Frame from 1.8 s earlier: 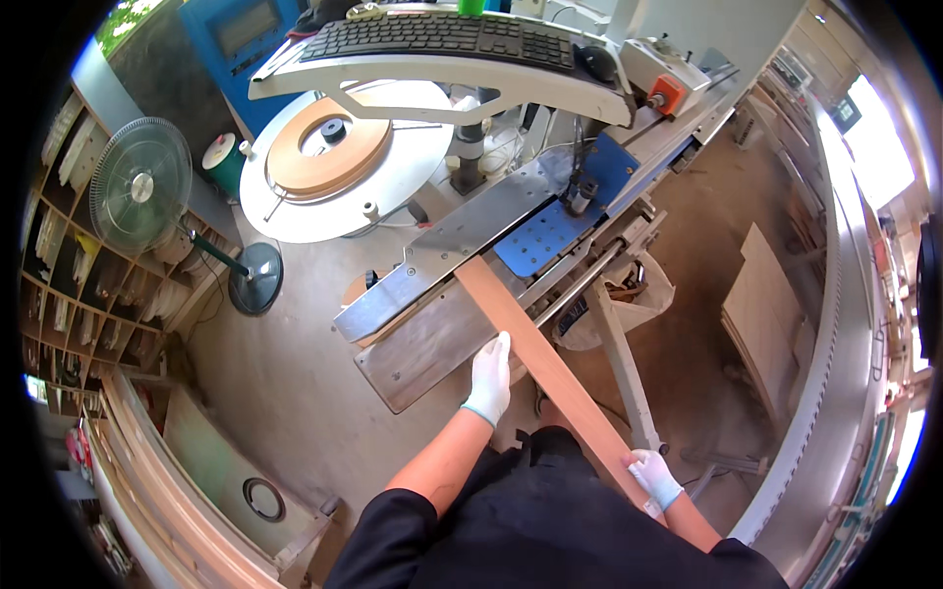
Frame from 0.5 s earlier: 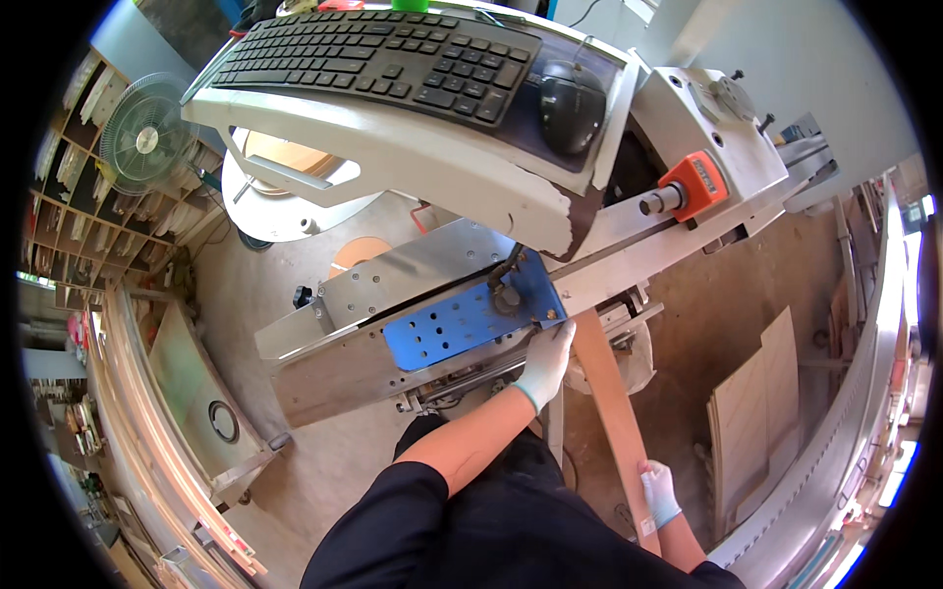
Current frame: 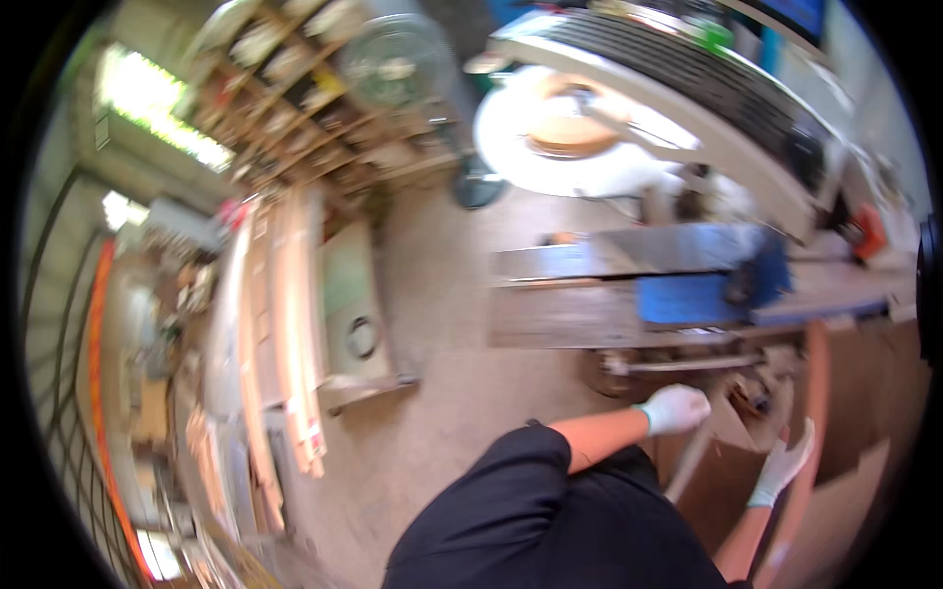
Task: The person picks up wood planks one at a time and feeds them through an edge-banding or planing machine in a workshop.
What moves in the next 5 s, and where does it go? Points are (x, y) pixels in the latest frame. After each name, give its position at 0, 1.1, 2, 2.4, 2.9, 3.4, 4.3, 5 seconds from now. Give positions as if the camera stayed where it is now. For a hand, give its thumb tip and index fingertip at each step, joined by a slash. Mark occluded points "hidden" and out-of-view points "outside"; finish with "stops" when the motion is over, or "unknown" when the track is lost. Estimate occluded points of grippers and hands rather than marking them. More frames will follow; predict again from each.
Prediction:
wood plank with red end sticker: (306, 331) (271, 340) (305, 463) outside (605, 548) (598, 472) (652, 433) (683, 446)
left hand: (705, 403)/(695, 408) (351, 443)/(354, 444) (407, 331)/(430, 331) (533, 407)/(549, 413) (613, 476)/(613, 477) (611, 359)/(621, 363) (645, 361)/(653, 364) (683, 365)/(688, 368)
right hand: (784, 435)/(801, 419) (509, 418)/(518, 411) (560, 567)/(575, 577) outside outside (622, 529)/(625, 527) (640, 534)/(631, 550) (676, 531)/(666, 546)

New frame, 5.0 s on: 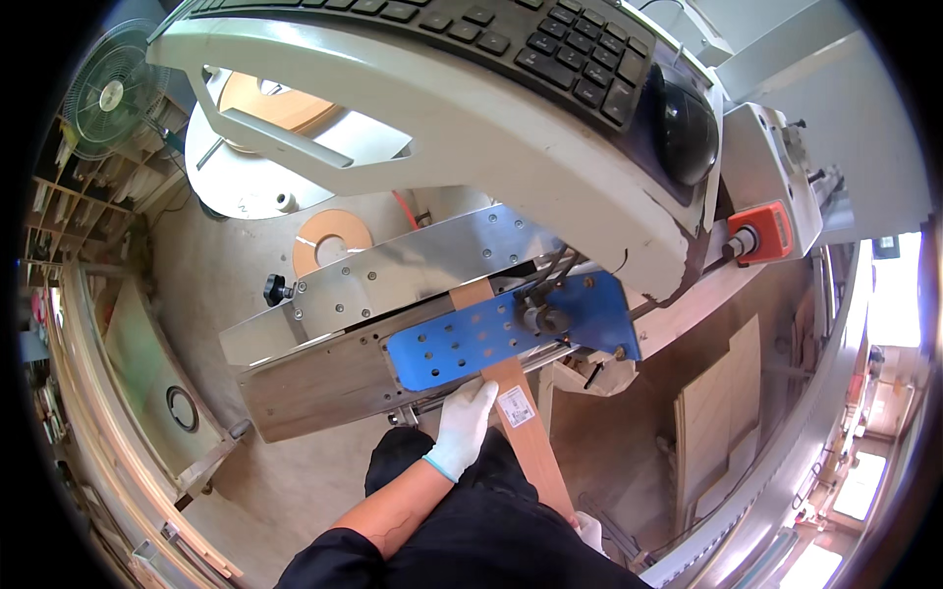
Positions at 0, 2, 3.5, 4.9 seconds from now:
wood plank with red end sticker: (530, 442) hidden outside hidden
long wood plank with drilled hole and white label: (754, 567) (754, 567) (754, 567) outside
left hand: (491, 383)/(500, 378) (338, 550)/(346, 546) outside outside
right hand: (566, 512)/(565, 523) (274, 509)/(267, 503) outside outside

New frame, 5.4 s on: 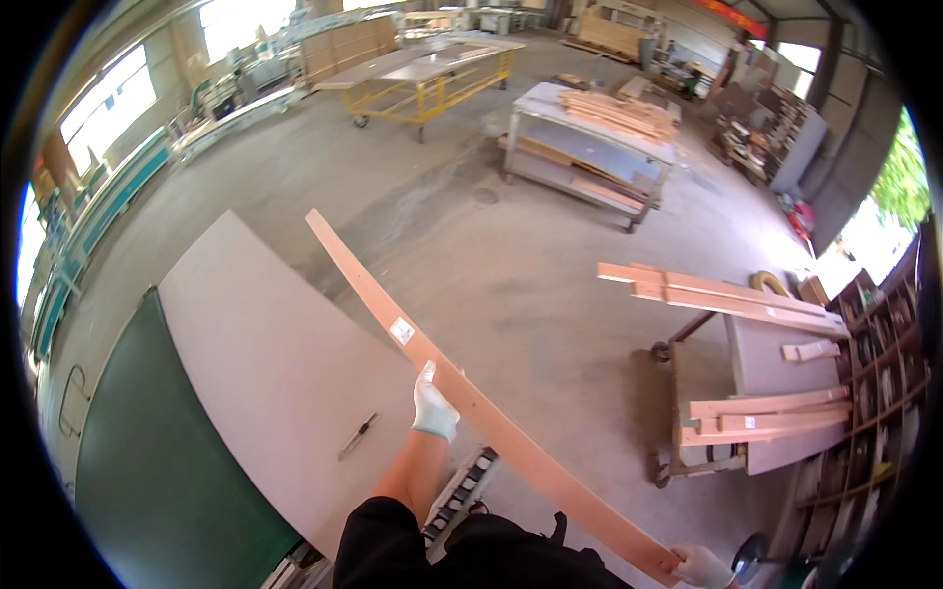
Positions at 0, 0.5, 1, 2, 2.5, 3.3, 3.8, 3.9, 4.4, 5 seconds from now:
long wood plank with drilled hole and white label: (494, 430) (645, 348) (721, 441) (670, 444) (695, 410) (748, 438) (748, 433) (751, 425) hidden hidden
left hand: (435, 362)/(450, 360) (638, 507)/(640, 508) (748, 335)/(769, 353) (733, 292)/(748, 309) (693, 426)/(691, 434) (727, 429)/(725, 435) (712, 420)/(714, 415) (714, 421)/(717, 414) (716, 464)/(729, 454) (610, 534)/(611, 531)
right hand: (659, 568)/(661, 556) (620, 555)/(654, 528) outside outside (643, 511)/(660, 515) (685, 444)/(675, 452) (652, 441)/(649, 454) (606, 451)/(600, 460) (545, 467)/(540, 475) (358, 459)/(355, 463)

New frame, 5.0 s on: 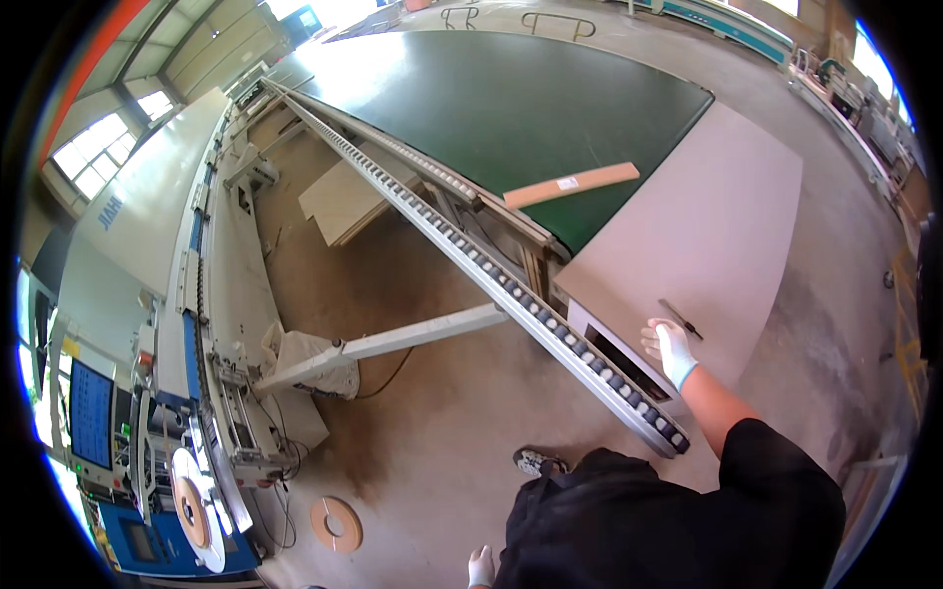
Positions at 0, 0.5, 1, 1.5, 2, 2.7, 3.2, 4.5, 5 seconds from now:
short wood plank with white label: (572, 184) (572, 184) (626, 161) (619, 203) (638, 185) (367, 180) (284, 356) outside outside
left hand: (488, 543)/(488, 544) (423, 507)/(424, 506) (425, 486)/(421, 484) (411, 392)/(411, 392) (391, 375)/(397, 373) (383, 209)/(401, 205) (268, 394)/(287, 362) outside outside
right hand: (652, 321)/(647, 317) (617, 270)/(624, 271) (618, 251)/(624, 246) (586, 295)/(588, 282) (604, 296)/(608, 285) (560, 270)/(550, 254) (465, 305)/(458, 291) (410, 526)/(405, 519) (431, 532)/(430, 520)

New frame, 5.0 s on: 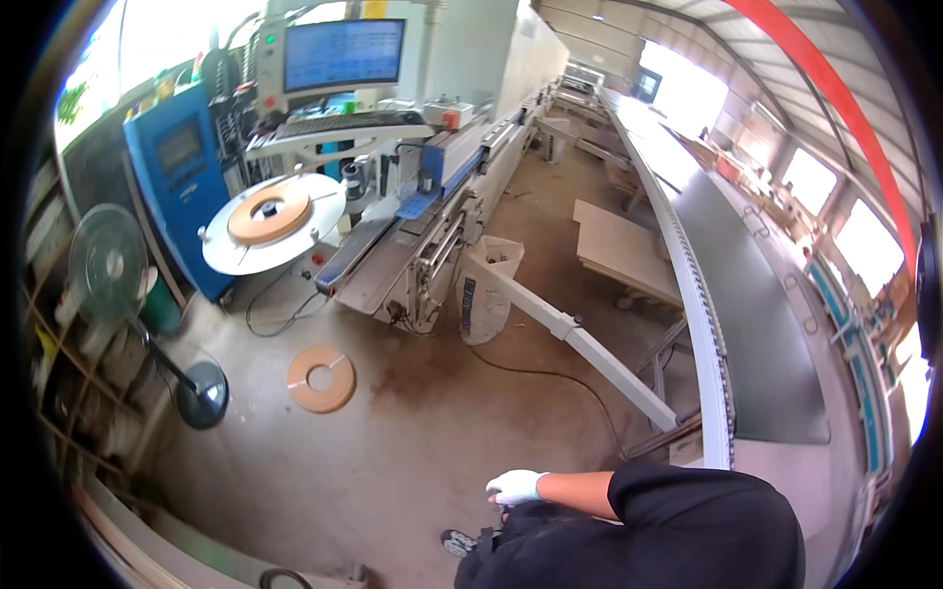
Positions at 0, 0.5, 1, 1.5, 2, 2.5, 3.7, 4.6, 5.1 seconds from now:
long wood plank with white label near its end: outside outside (276, 571) (520, 477) (499, 323) (486, 274) (463, 246) (483, 235) (510, 205)
left hand: outside outside (352, 558)/(350, 544) (306, 510)/(320, 498) (419, 358)/(426, 350) (439, 281)/(442, 286) (437, 263)/(442, 268) (449, 243)/(454, 247) (461, 215)/(465, 223)
right hand: (493, 499)/(492, 490) (465, 542)/(456, 533) (480, 516)/(462, 511) (673, 404)/(667, 404) (575, 372)/(584, 377) (663, 350)/(674, 351) (576, 299)/(593, 311) (580, 277)/(595, 288) (574, 247)/(589, 257)

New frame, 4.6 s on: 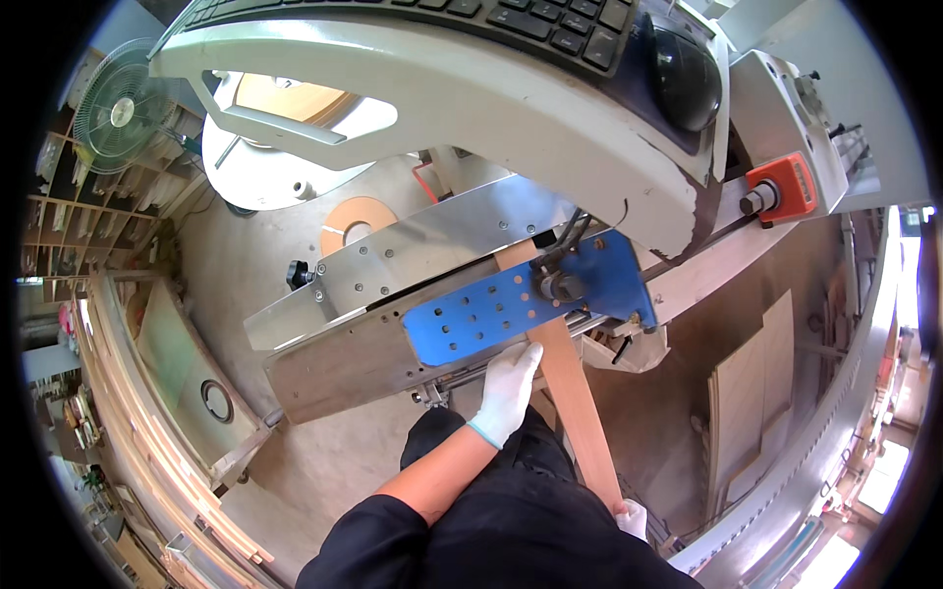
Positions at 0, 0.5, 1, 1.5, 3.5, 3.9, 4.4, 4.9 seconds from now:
long wood plank with drilled hole and white label: (155, 434) (155, 434) (155, 434) (155, 434) (356, 432) (398, 462) (466, 477) (480, 421)
long wood plank with white label near its end: (575, 405) (643, 410) (717, 347) hidden (840, 406) stops
left hand: (535, 346)/(543, 343) (610, 304)/(607, 312) (560, 400)/(558, 389) (274, 485)/(278, 485) (207, 400)/(217, 387) (255, 436)/(264, 421) (476, 534)/(484, 522) (491, 517)/(491, 508)
right hand: (615, 500)/(614, 510) (669, 459)/(664, 477) (682, 381)/(699, 366) (488, 458)/(487, 450) (406, 564)/(426, 556) outside outside (505, 520)/(512, 505)

